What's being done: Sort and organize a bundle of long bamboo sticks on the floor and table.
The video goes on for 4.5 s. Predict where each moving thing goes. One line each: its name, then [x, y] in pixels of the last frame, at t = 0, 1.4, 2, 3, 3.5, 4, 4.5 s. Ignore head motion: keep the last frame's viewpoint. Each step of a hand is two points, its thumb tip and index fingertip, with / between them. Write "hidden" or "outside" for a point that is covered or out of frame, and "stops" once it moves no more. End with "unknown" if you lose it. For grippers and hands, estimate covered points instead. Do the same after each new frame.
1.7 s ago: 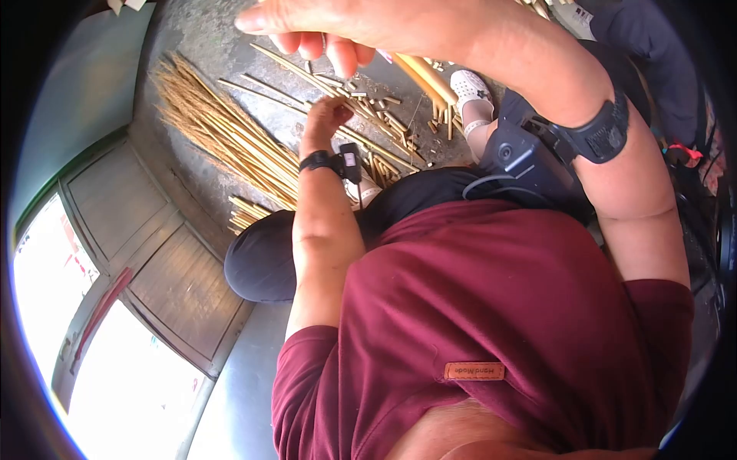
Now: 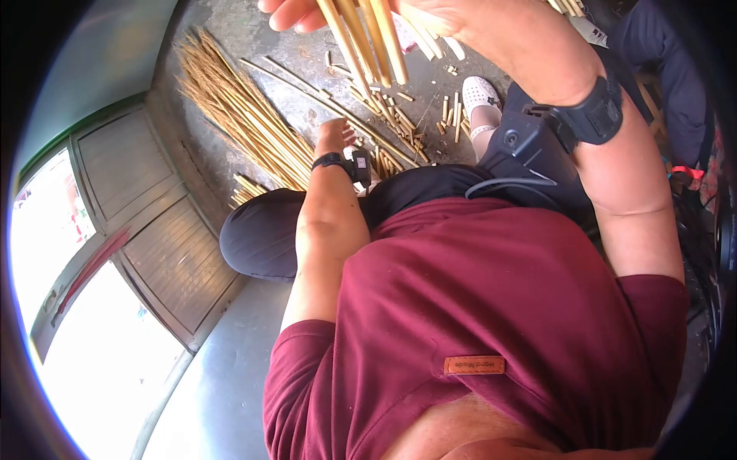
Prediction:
bundle of long bamboo sticks: [363, 23] [197, 29] outside [127, 82] [119, 98] [146, 71] [180, 61]
long thin bamboo stick: [328, 107] [163, 76] [155, 11] hidden hidden hidden hidden
long thin bamboo stick: [322, 94] [92, 109] hidden hidden hidden hidden hidden
left hand: [346, 115]/[346, 120] [198, 55]/[212, 55] [251, 50]/[259, 50] [141, 86]/[153, 55] [132, 102]/[136, 74] [144, 68]/[158, 43] [175, 47]/[178, 29]
right hand: outside [250, 73]/[252, 72] outside [243, 114]/[252, 108] [236, 129]/[254, 123] [242, 95]/[256, 85] [243, 95]/[245, 84]

